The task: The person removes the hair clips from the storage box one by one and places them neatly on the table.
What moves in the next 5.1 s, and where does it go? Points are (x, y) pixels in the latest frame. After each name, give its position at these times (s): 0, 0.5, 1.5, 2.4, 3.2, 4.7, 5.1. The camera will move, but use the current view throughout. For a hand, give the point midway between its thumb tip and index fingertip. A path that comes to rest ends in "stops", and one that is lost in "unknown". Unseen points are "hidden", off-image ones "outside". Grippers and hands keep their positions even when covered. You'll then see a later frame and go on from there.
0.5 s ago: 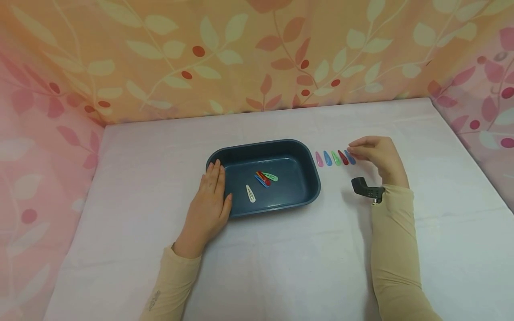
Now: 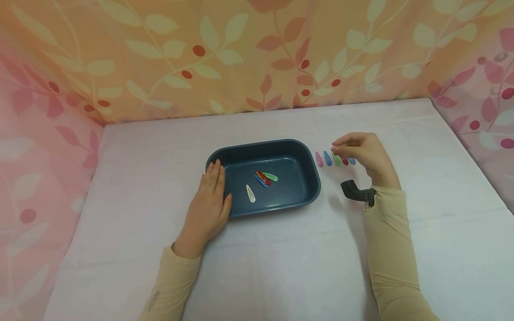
green hair clip: (271, 177) (271, 177) (271, 177) (271, 177) (270, 178) (268, 167) (270, 164)
right hand: (333, 145) (315, 151) (286, 160) (269, 167) (268, 177) (268, 167) (270, 165)

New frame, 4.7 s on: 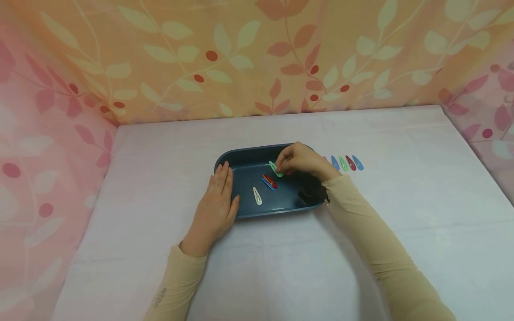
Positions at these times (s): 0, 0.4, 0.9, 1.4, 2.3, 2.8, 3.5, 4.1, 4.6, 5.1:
green hair clip: (275, 169) (277, 167) (284, 167) (295, 169) (311, 168) (319, 163) (333, 159) (349, 154) (355, 155) (361, 156)
right hand: (276, 169) (278, 168) (285, 169) (296, 170) (313, 170) (321, 165) (334, 158) (350, 155) (356, 155) (364, 157)

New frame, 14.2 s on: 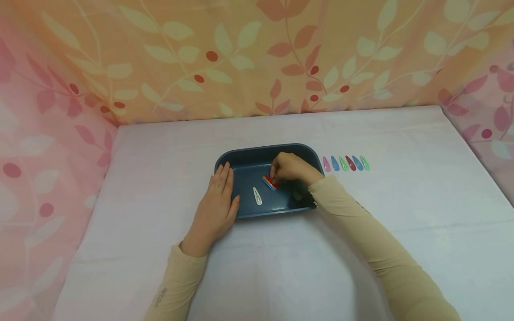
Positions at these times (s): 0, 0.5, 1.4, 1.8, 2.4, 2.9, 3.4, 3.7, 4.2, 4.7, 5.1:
dark red hair clip: (274, 182) (273, 181) (271, 178) (271, 173) (274, 167) (280, 165) (288, 164) (295, 159) (310, 152) (324, 149) (334, 148)
right hand: (273, 182) (272, 180) (271, 178) (270, 173) (274, 168) (281, 166) (287, 164) (295, 160) (311, 153) (324, 149) (334, 148)

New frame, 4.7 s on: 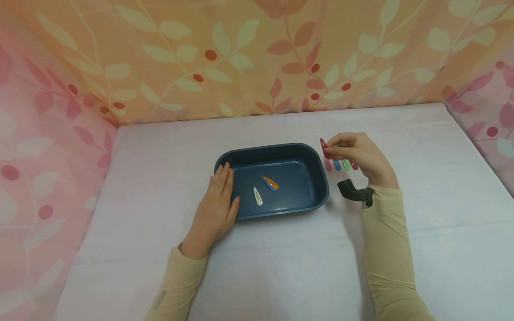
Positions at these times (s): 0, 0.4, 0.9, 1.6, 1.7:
dark red hair clip: (325, 149) (335, 147) (345, 147) (355, 147) (356, 147)
right hand: (325, 149) (335, 147) (344, 147) (355, 147) (356, 147)

